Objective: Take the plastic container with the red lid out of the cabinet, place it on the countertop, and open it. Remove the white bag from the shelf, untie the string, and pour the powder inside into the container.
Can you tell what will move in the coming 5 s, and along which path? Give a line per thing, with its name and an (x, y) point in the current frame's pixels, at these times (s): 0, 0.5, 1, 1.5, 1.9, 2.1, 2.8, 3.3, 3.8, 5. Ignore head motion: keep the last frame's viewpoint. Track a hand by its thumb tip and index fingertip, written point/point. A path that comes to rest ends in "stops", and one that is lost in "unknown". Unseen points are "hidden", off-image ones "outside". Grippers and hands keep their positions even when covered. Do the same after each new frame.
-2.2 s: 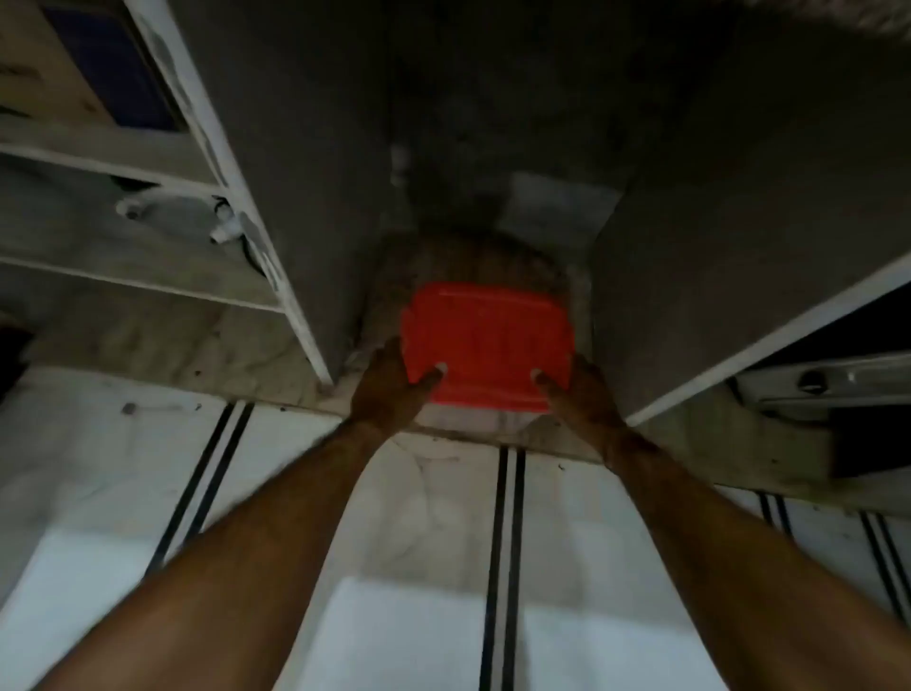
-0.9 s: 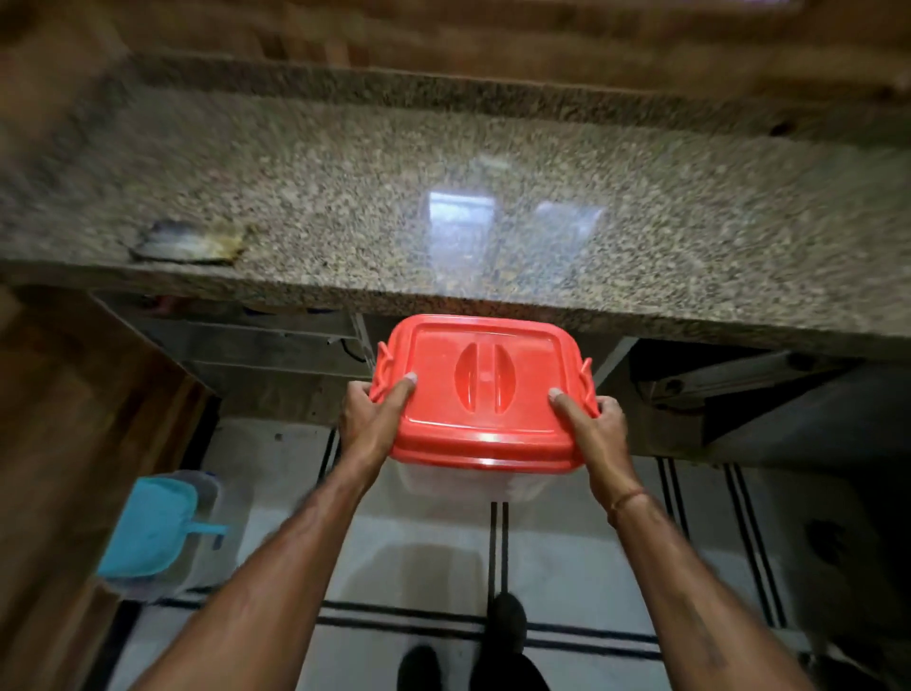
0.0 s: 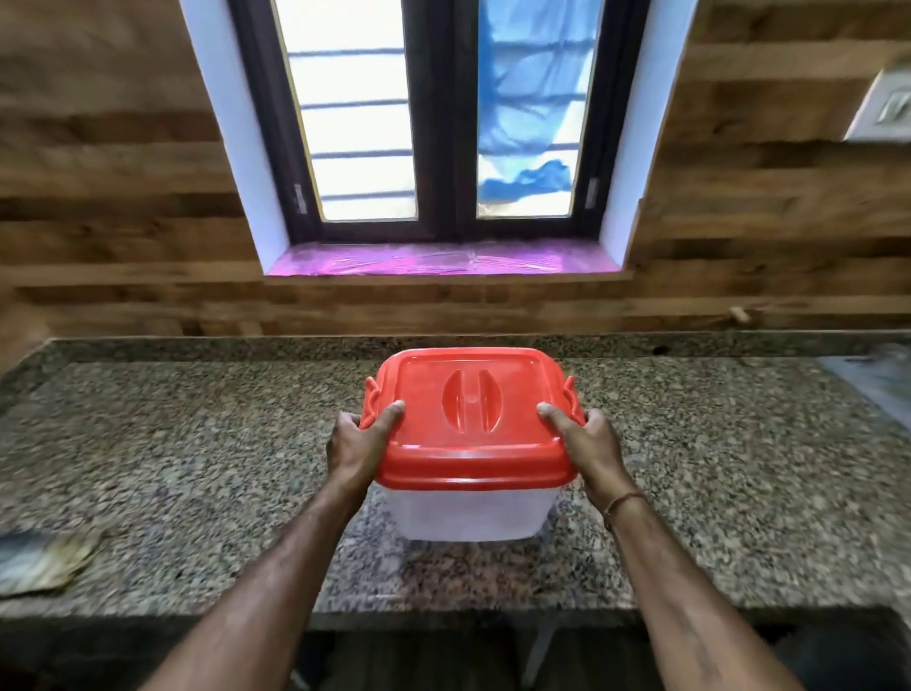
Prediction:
clear plastic container with red handles: (471, 477) (477, 458) (460, 442) stops
red plastic lid: (471, 415) (475, 408) (469, 405) (469, 405) (469, 405) (465, 404) (473, 365) (682, 368) (639, 460) (635, 431)
left hand: (399, 399)/(373, 418) (389, 373)/(393, 416) (404, 376)/(369, 375) (408, 375)/(375, 377) (407, 377)/(376, 377) (409, 377)/(371, 374) (406, 342)/(372, 333) (578, 383)/(532, 365) (573, 395)/(539, 368) (303, 324)/(270, 304)
right hand: (542, 403)/(561, 411) (541, 377)/(553, 395) (548, 369)/(543, 406) (572, 372)/(578, 379) (560, 379)/(552, 410) (529, 384)/(547, 393) (537, 364)/(571, 349) (745, 378)/(777, 372) (683, 463)/(701, 450) (408, 278)/(412, 280)

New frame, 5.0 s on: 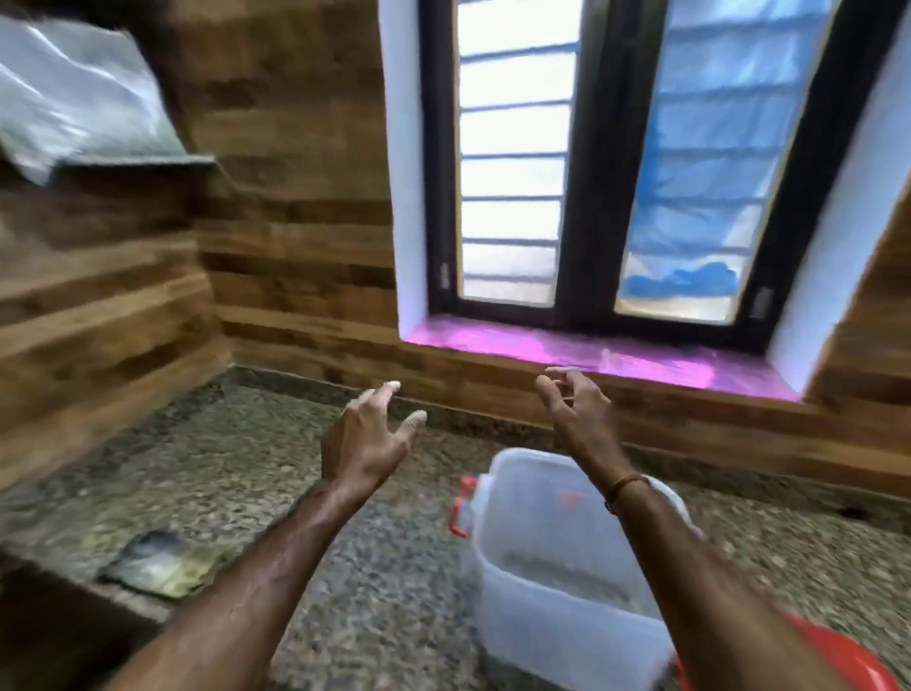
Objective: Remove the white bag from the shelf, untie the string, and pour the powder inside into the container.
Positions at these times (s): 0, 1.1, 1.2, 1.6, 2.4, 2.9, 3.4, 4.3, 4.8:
white zippered bag: (78, 97) outside outside (29, 95) (43, 69) (172, 224) (268, 406) (214, 481) (197, 499)
left hand: (426, 413)/(400, 385) outside outside outside outside (181, 174)/(171, 187) (287, 412)/(259, 421) (258, 470)/(253, 478) (258, 545)/(238, 556)
right hand: (538, 380)/(541, 381) (87, 72)/(107, 71) (74, 59)/(87, 48) (59, 38)/(53, 12) (102, 14)/(114, 20) (274, 207)/(298, 205) (371, 387)/(389, 382) (239, 530)/(254, 522) (249, 514)/(263, 526)

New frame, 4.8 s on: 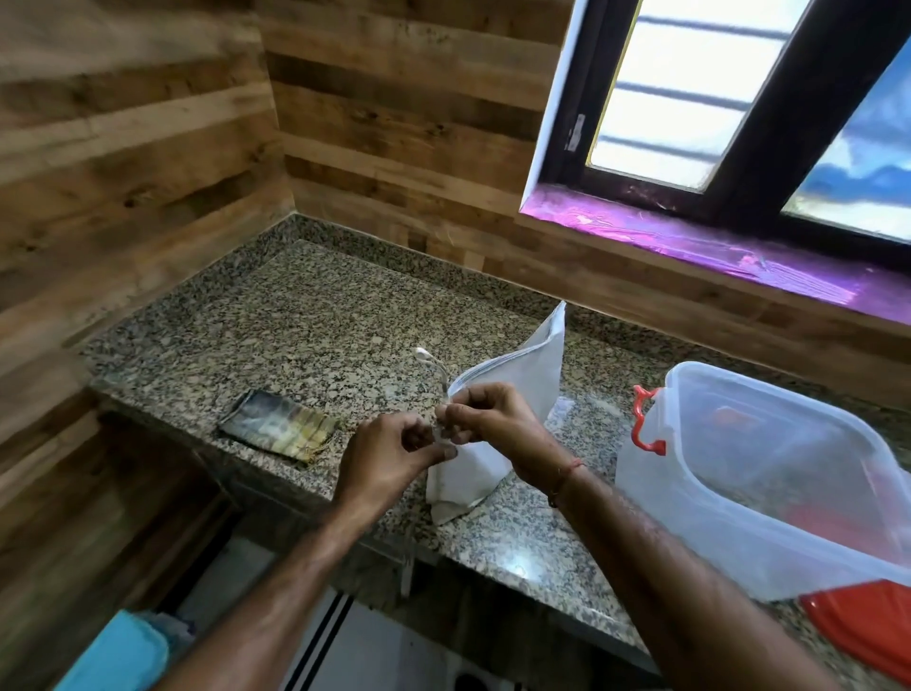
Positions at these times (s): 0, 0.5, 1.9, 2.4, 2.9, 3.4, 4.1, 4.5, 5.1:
white zippered bag: (498, 416) (508, 423) (507, 422) (498, 423) (498, 423) (501, 420) (507, 423) (507, 421) (524, 407)
left hand: (459, 445)/(433, 452) (468, 439)/(447, 451) (533, 388)/(519, 372) (540, 358)/(520, 375) (539, 355)/(531, 365) (501, 364)/(491, 360) (476, 375)/(461, 369) (496, 378)/(500, 386) (462, 418)/(486, 469)
right hand: (441, 409)/(447, 421) (515, 360)/(517, 370) (538, 330)/(537, 352) (537, 364)/(535, 367) (549, 364)/(547, 364) (547, 384)/(556, 389) (562, 404)/(564, 404) (563, 368)/(574, 379) (510, 303)/(528, 334)

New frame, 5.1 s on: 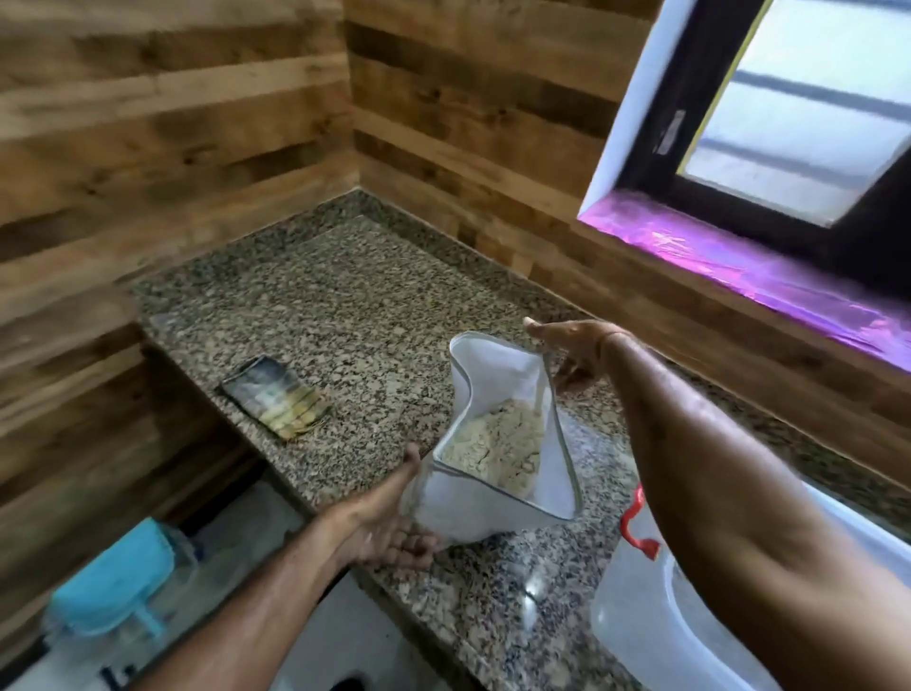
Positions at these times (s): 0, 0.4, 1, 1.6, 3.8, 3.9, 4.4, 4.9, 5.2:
white zippered bag: (498, 449) (496, 455) (486, 467) (488, 475) (467, 493) (457, 473) (616, 362) (859, 499) (848, 536)
left hand: (419, 445)/(440, 507) (420, 492)/(430, 494) (416, 504)/(421, 483) (411, 533)/(426, 545) (403, 469)/(399, 467) (396, 444)/(390, 441) (540, 309)/(537, 302) (803, 425)/(778, 418) (780, 473)/(767, 463)
right hand: (519, 324)/(539, 362) (540, 365)/(543, 370) (536, 354)/(538, 371) (570, 397)/(588, 397) (528, 435)/(543, 433) (523, 419)/(540, 420) (762, 287)/(760, 300) outside outside

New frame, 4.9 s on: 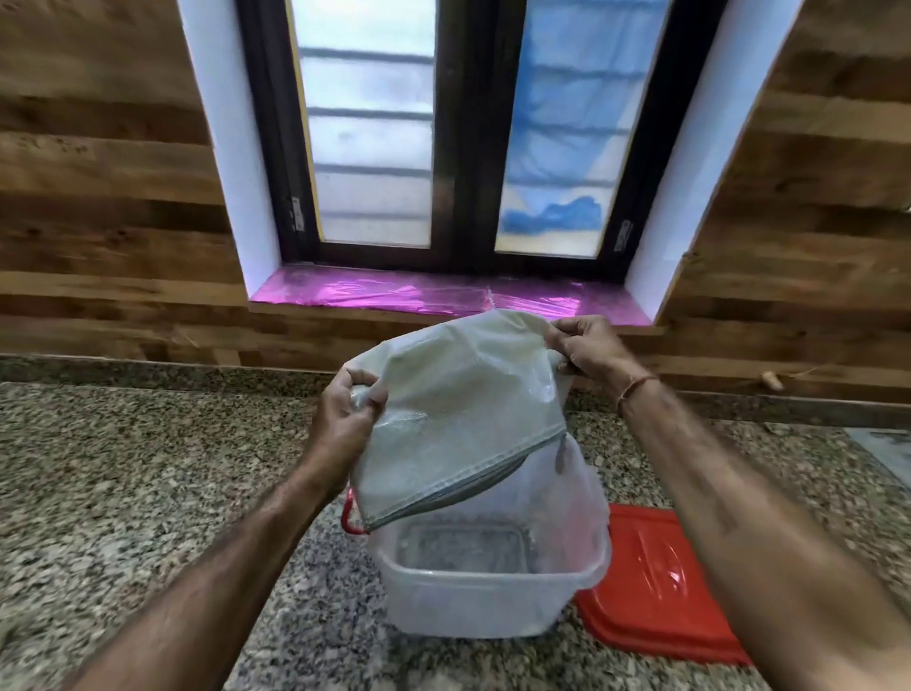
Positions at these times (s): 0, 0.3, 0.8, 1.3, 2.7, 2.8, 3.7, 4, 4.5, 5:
white zippered bag: (455, 410) (464, 436) (458, 454) (463, 461) (480, 459) (484, 463) (486, 483) (488, 479) (488, 478) (488, 457)
left hand: (393, 383)/(381, 386) (404, 420)/(394, 418) (413, 453)/(345, 425) (393, 434)/(387, 425) (394, 421)/(379, 414) (393, 419)/(372, 408) (395, 409)/(394, 419) (399, 404)/(397, 414) (497, 407)/(470, 394) (474, 383)/(463, 395)
right hand: (540, 333)/(535, 341) (552, 370)/(543, 369) (561, 436)/(552, 421) (579, 401)/(547, 402) (582, 375)/(588, 384) (581, 376)/(582, 379) (547, 434)/(549, 419) (549, 405)/(559, 399) (530, 378)/(540, 371) (572, 385)/(560, 378)

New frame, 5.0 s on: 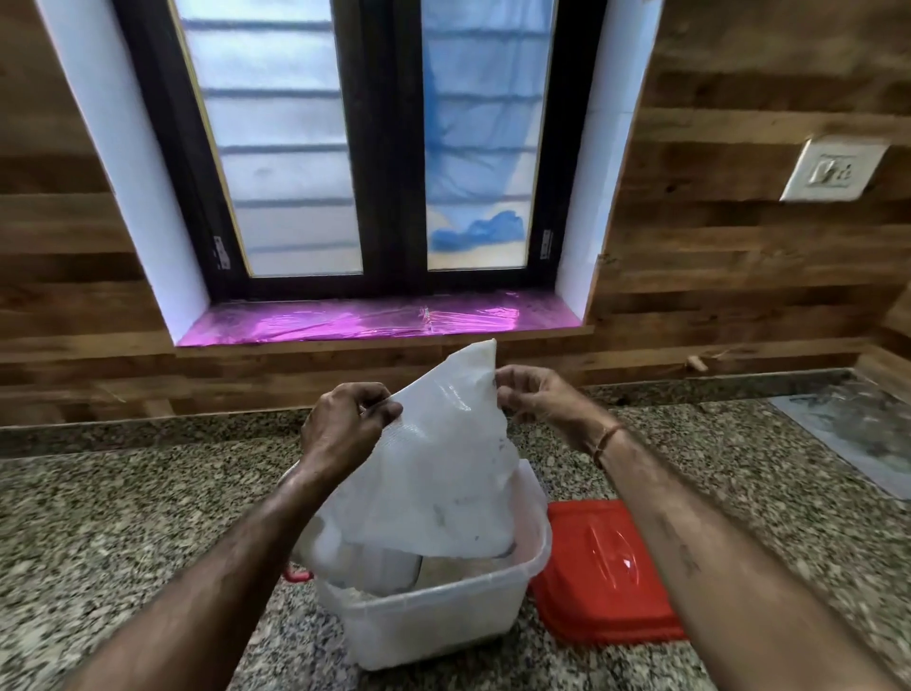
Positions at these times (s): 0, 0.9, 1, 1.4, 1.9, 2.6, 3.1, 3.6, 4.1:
white zippered bag: (420, 473) (408, 473) (405, 473) (399, 465) (401, 468) (417, 467) (421, 485) stops
left hand: (398, 402)/(388, 416) (369, 408)/(366, 429) (366, 412)/(365, 431) (361, 410)/(360, 431) (368, 401)/(371, 414) (417, 354)/(414, 370) (461, 351)/(448, 365) (476, 359)/(467, 370) (447, 402)/(440, 412)
right hand: (493, 392)/(485, 386) (495, 438)/(476, 423) (502, 453)/(479, 426) (495, 455)/(494, 446) (502, 448)/(490, 440) (481, 431)/(489, 439) (489, 436)/(504, 441) (490, 428)/(493, 434) (470, 384)/(470, 381)

